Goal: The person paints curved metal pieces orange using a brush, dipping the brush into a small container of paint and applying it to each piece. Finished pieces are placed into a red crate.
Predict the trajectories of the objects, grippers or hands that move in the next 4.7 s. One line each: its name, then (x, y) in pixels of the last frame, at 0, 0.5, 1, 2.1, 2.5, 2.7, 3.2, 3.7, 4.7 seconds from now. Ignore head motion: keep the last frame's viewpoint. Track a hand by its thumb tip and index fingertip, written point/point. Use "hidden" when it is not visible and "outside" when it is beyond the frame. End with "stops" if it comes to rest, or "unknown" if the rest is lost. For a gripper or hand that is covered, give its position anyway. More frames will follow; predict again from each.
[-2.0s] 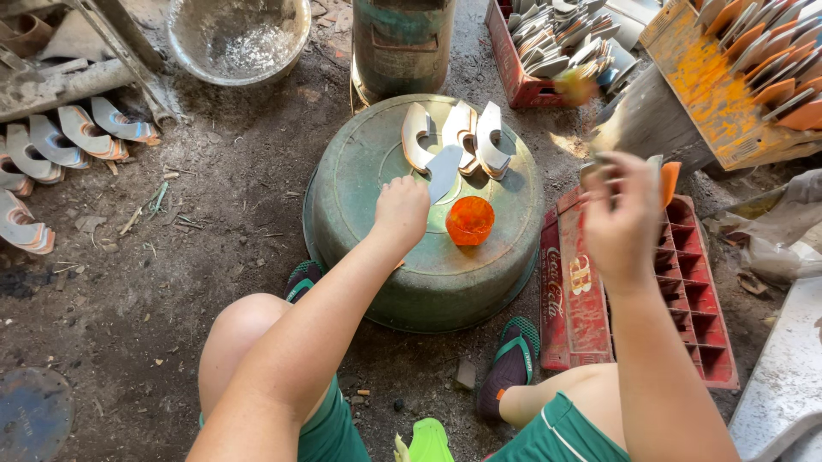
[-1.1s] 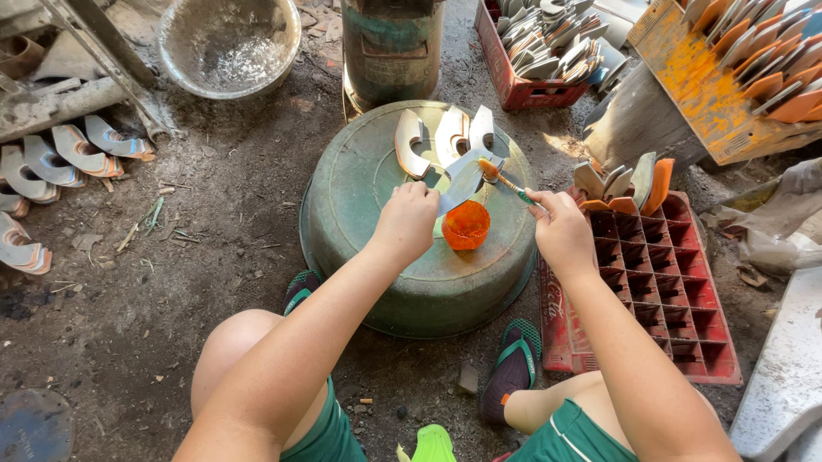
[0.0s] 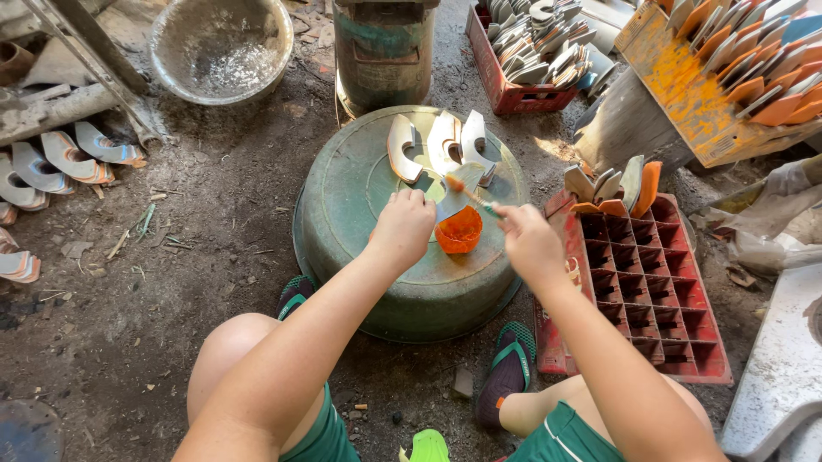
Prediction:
paintbrush with green grip: (489, 207) (498, 202) (526, 188) (516, 191) (523, 190) (493, 208) (520, 190) (497, 216) (534, 186)
left hand: (417, 225)/(424, 211) (415, 226)/(427, 209) (414, 226)/(426, 210) (424, 230)/(417, 165) (425, 224)/(428, 162) (415, 210)/(415, 154) (417, 222)/(420, 163) (419, 223)/(423, 165) (428, 229)/(430, 167)
right hand: (505, 219)/(499, 204) (515, 217)/(503, 201) (534, 200)/(529, 184) (531, 203)/(520, 187) (532, 203)/(526, 187) (508, 220)/(496, 204) (530, 202)/(521, 185) (520, 224)/(503, 208) (548, 202)/(534, 184)

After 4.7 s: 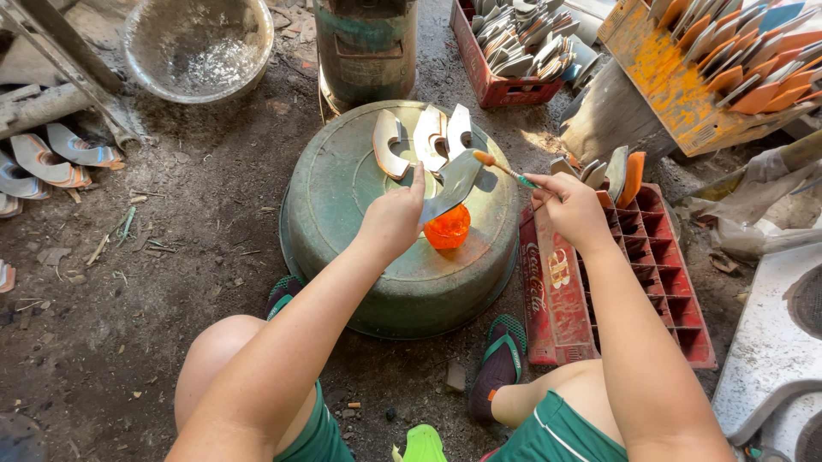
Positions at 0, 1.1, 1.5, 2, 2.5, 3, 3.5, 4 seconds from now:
paintbrush with green grip: (523, 181) (505, 194) (503, 193) (493, 200) (471, 210) (511, 216) (491, 219) (495, 217)
gray curved metal piece: (451, 186) (454, 191) (446, 183) (394, 187) (396, 223) (411, 217) (432, 216) (427, 216)
left hand: (418, 225)/(419, 162) (413, 217)/(421, 159) (418, 227)/(410, 160) (405, 194)/(396, 191) (386, 235)/(405, 235) (395, 231)/(414, 227) (410, 232)/(430, 226) (404, 229)/(426, 226)
right hand: (537, 196)/(523, 179) (523, 203)/(510, 187) (525, 206)/(508, 188) (506, 205)/(500, 194) (487, 209)/(487, 211) (522, 223)/(515, 217) (496, 232)/(491, 215) (502, 229)/(495, 216)

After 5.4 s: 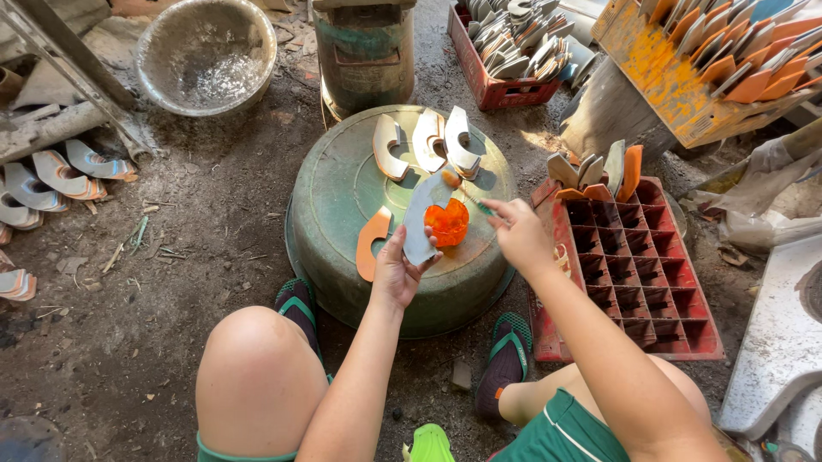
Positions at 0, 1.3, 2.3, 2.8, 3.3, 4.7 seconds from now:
paintbrush with green grip: (484, 204) (462, 217) (469, 214) (473, 195) (456, 222) (493, 200)
gray curved metal piece: (419, 214) (393, 214) (415, 216) (400, 212) (391, 212) (415, 217)
left hand: (398, 229)/(415, 223) (378, 228)/(390, 222) (397, 229)/(414, 224) (383, 228)/(398, 222) (376, 232)/(392, 226) (393, 230)/(413, 227)
right hand: (489, 221)/(482, 202) (472, 214)/(472, 219) (476, 227)/(471, 213) (490, 212)/(473, 204) (466, 224)/(467, 224) (502, 211)/(495, 196)

